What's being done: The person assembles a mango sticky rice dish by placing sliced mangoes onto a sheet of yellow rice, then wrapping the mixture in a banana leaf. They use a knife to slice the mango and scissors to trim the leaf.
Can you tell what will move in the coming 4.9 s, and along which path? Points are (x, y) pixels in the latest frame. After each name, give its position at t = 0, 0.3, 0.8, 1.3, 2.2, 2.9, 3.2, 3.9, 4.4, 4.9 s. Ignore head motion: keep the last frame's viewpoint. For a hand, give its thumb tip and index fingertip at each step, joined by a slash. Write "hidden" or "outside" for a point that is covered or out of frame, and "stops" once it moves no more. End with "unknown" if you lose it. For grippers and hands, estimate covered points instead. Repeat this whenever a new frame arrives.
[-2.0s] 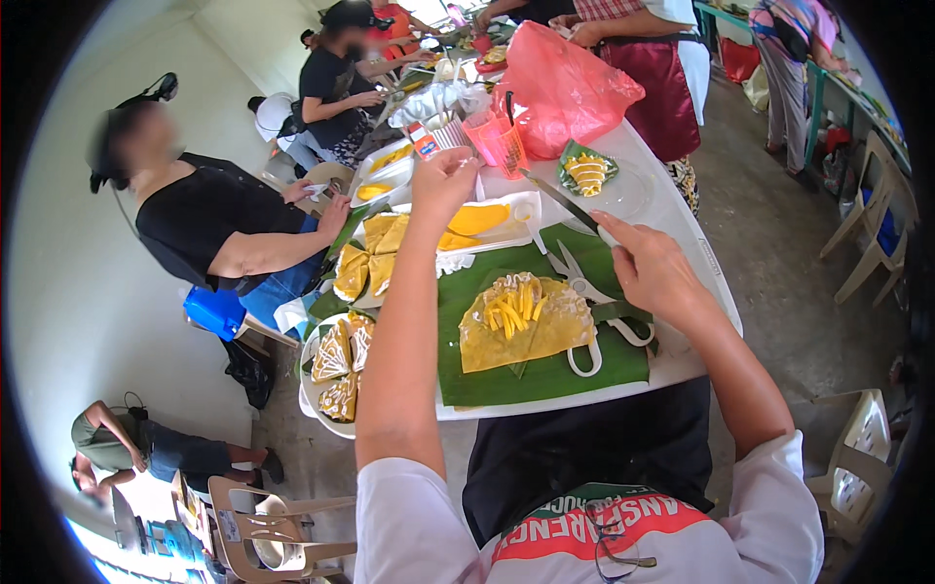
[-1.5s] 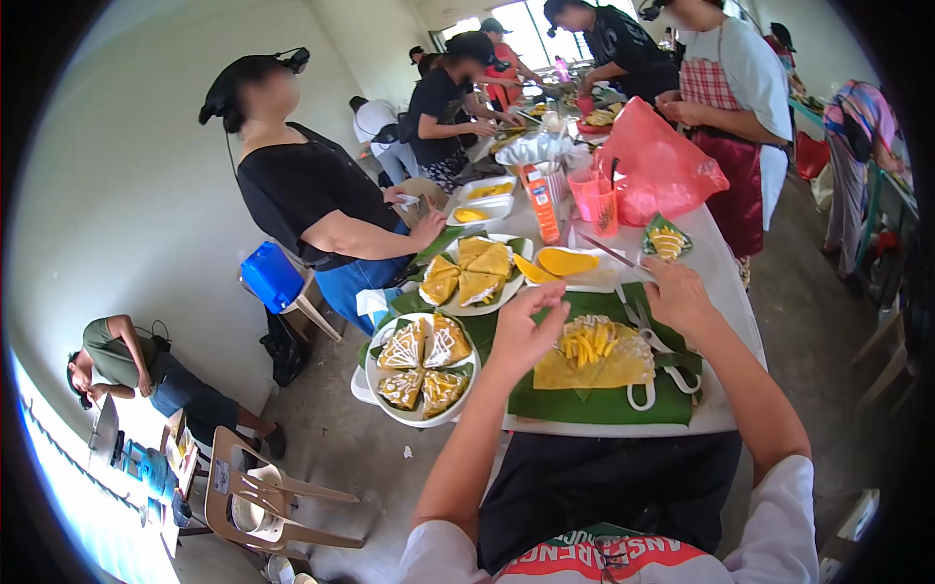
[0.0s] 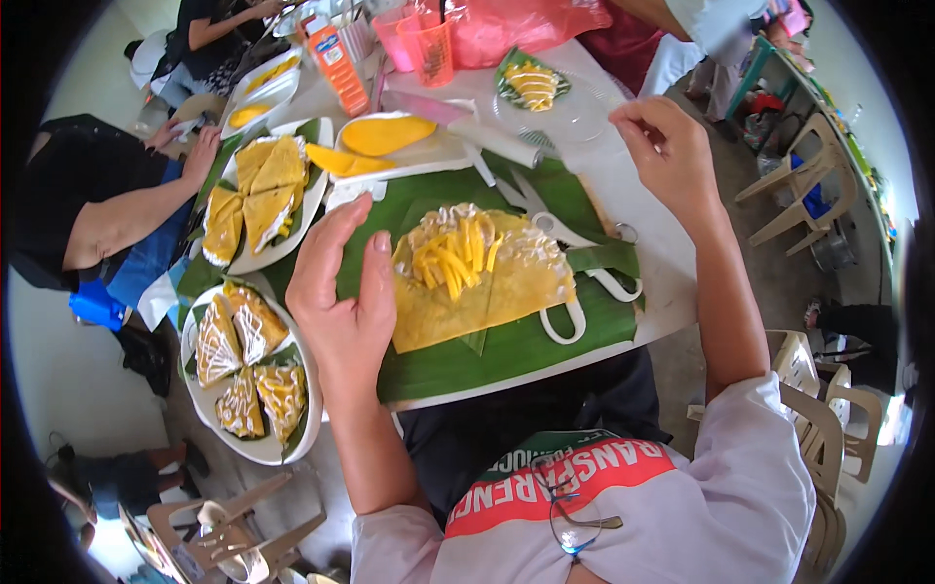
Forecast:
narrow mango slice with peel: (348, 162) (348, 162) (348, 162) (348, 162) (361, 153) (377, 315) (356, 332) (357, 337) stops
clear plastic clamshell container: (558, 107) (558, 107) (558, 107) (558, 107) (558, 107) (558, 107) (558, 107) (596, 121) (577, 121) (573, 122)
folded drizzled crepe on a small banana leaf: (532, 85) (532, 85) (532, 85) (532, 85) (532, 85) (532, 85) (532, 85) (557, 100) (533, 102) (539, 131)
left hand: (368, 241)/(360, 204) (373, 247)/(359, 202) (383, 346)/(362, 297) (391, 305)/(360, 255) (387, 302)/(364, 259) (370, 313)/(341, 257) (347, 337)/(329, 287) (348, 340)/(328, 294) (352, 342)/(324, 299) (350, 345)/(326, 302)
right hand: (628, 125)/(621, 116) (610, 172)/(600, 163) (603, 202)/(596, 192) (593, 208)/(585, 198) (332, 131)/(331, 137) (362, 255)/(351, 250) (600, 143)/(578, 125) (643, 191)/(636, 186) (644, 182)/(624, 166) (664, 131)/(644, 123)

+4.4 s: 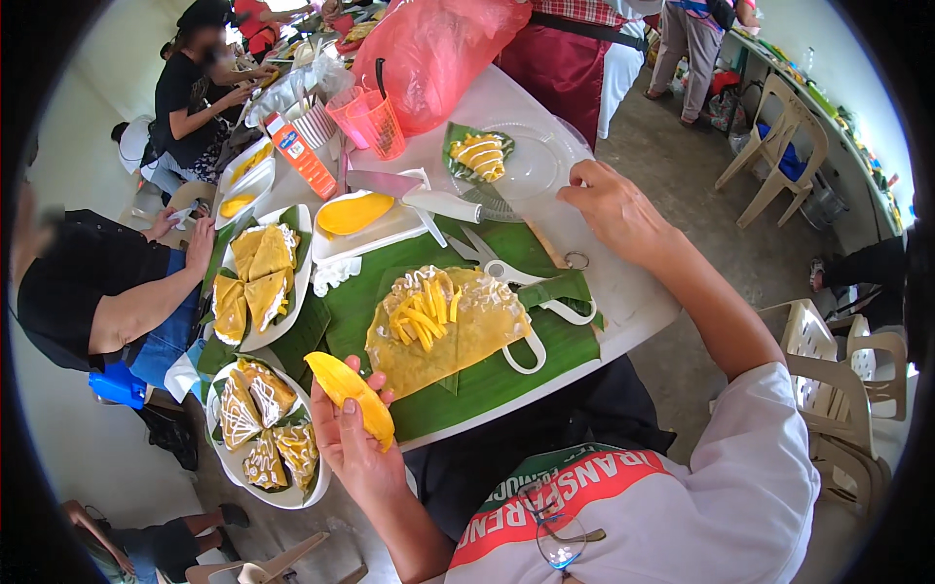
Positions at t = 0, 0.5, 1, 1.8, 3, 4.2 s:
narrow mango slice with peel: (352, 396) (353, 396) (350, 406) (356, 404) (346, 372) (358, 295)
clear plastic clamshell container: (520, 164) (522, 163) (502, 166) (503, 172) (489, 157) (489, 157)
folded drizzled crepe on a small banana leaf: (479, 155) (495, 178) (500, 195) (530, 195) hidden (535, 184)
white plastic spoon: (431, 226) (431, 226) (431, 226) (431, 226) (411, 219) (391, 305)
left hand: (347, 398)/(321, 365) (346, 401)/(323, 369) (344, 407)/(320, 379) (346, 407)/(325, 372) (313, 388)/(327, 338) (373, 382)/(344, 317)
right hand: (593, 205)/(570, 196) (607, 148)/(586, 146) (548, 120)/(531, 125) (519, 115)/(503, 120) (444, 201)/(446, 201) (444, 334)/(445, 303)

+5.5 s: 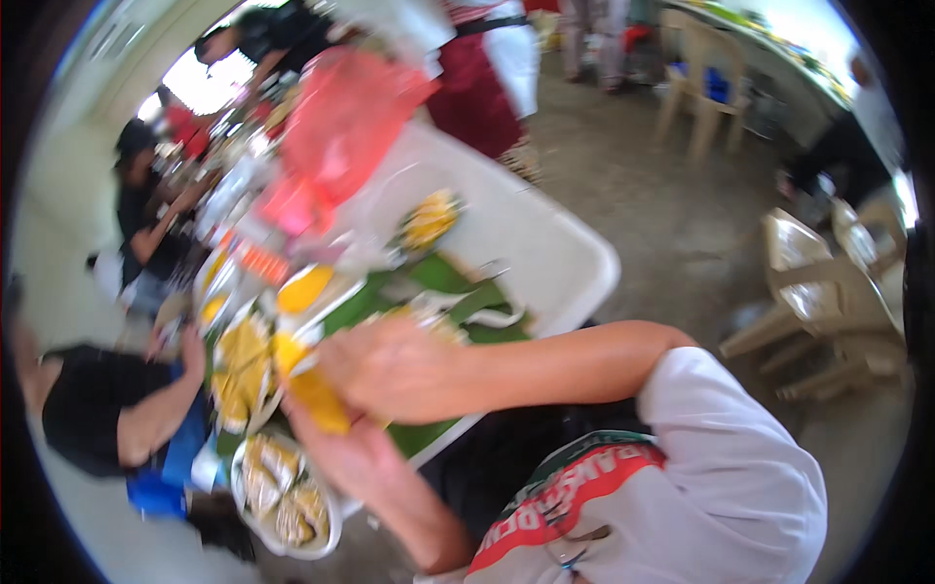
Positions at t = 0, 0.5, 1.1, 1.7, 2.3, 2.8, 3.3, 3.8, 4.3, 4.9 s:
narrow mango slice with peel: (308, 384) hidden hidden hidden (307, 407) (329, 395) (328, 389) (326, 393) (321, 396) (317, 378)
white plastic spoon: (310, 362) hidden hidden hidden hidden (320, 387) (318, 374) (333, 377) (332, 376) (312, 360)
left hand: (285, 403)/(283, 378) (432, 278)/(406, 259) (491, 234)/(457, 215) (441, 274)/(409, 254) (287, 413)/(284, 392) (297, 388)/(307, 353) (296, 367)/(304, 347) (297, 376)/(300, 364) (292, 378)/(291, 366) (290, 358)/(293, 332)
right hand: (352, 387)/(347, 367) (313, 416)/(316, 397) (312, 378)/(326, 352) (315, 404)/(317, 390) (346, 407)/(345, 396) (357, 380)/(348, 370) (356, 368)/(343, 360) (353, 372)/(359, 370) (353, 367)/(359, 371) (348, 360)/(337, 350)

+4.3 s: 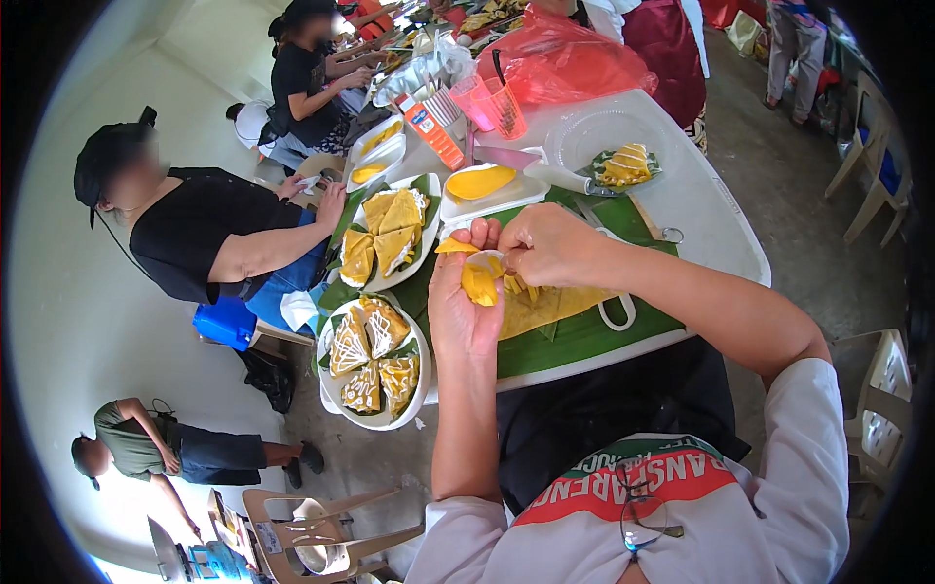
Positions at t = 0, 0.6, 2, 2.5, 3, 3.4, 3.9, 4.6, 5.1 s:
narrow mango slice with peel: (478, 274) (477, 258) (463, 203) (471, 198) (474, 208) (477, 214) (475, 220) (470, 217) (469, 224)
white plastic spoon: (495, 261) (483, 239) (486, 196) (495, 192) (493, 201) (496, 209) (500, 220) hidden hidden
left hand: (457, 247)/(461, 236) (459, 229)/(472, 207) (455, 174)/(460, 169) (458, 166)/(464, 159) (454, 174)/(458, 170) (453, 181)/(458, 174) (444, 182)/(451, 177) (438, 191)/(442, 196) (435, 196)/(444, 196)
right hand: (520, 262)/(522, 268) (517, 254)/(511, 239) (501, 201)/(504, 208) (512, 202)/(515, 211) (513, 217)/(512, 222) (517, 210)/(521, 213) (511, 234)/(520, 243) (507, 229)/(510, 239) (497, 237)/(502, 245)

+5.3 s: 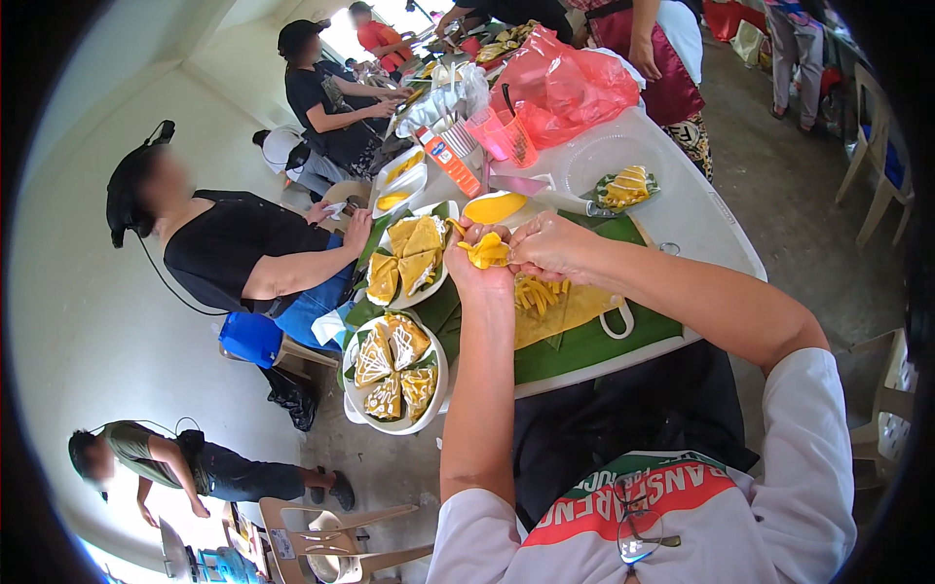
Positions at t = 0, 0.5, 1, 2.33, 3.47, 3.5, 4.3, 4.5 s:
left hand: (453, 222)/(461, 222) (459, 230)/(464, 229) (465, 221)/(471, 224) (448, 225)/(459, 225) (458, 237)/(470, 233) (460, 238)/(471, 234) (461, 243)/(473, 237) (456, 233)/(471, 233)
right hand: (510, 263)/(513, 269) (516, 261)/(520, 270) (520, 268)/(525, 276) (517, 263)/(521, 271) (528, 269)/(535, 271) (529, 269)/(536, 269) (535, 270)/(541, 272) (532, 271)/(540, 278)

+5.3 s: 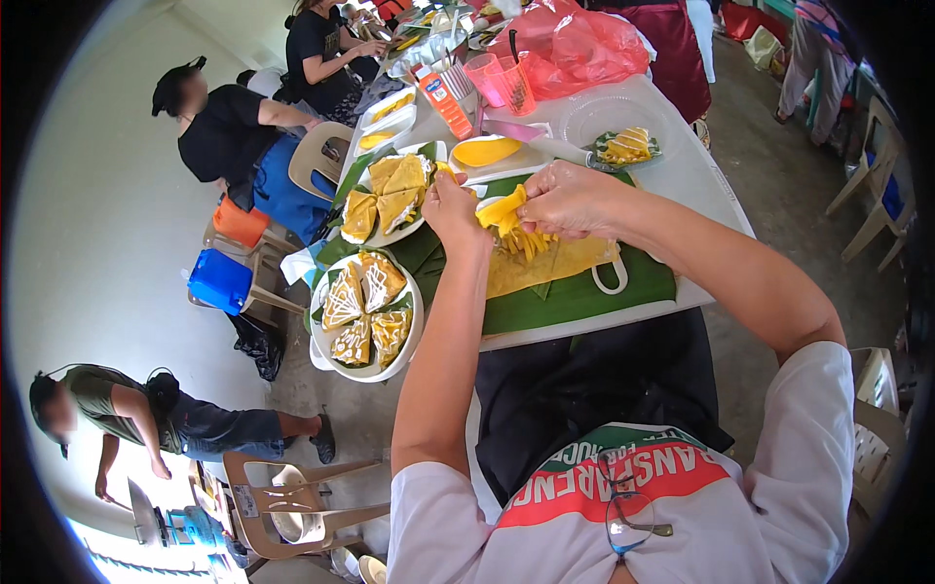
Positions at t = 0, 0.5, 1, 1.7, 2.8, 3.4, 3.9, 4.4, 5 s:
narrow mango slice with peel: (450, 178) (470, 207) (495, 241) (469, 222) (480, 192) stops
white plastic spoon: hidden hidden hidden (500, 176) (506, 225) (518, 209) (518, 216) (512, 227) (526, 233)
left hand: (436, 168)/(456, 176) (483, 192)/(487, 196) (516, 247)/(517, 237) (442, 191)/(464, 163) (461, 164)/(480, 144) (466, 167)/(486, 150) (476, 163)/(495, 151) (468, 163)/(490, 149) (455, 161)/(479, 145)
right hand: (523, 220)/(529, 229) (574, 235)/(574, 230) (561, 220)/(555, 207) (542, 196)/(527, 178) (541, 241)/(527, 217) (552, 226)/(538, 198) (551, 235)/(537, 203) (546, 248)/(528, 210) (561, 250)/(541, 212)

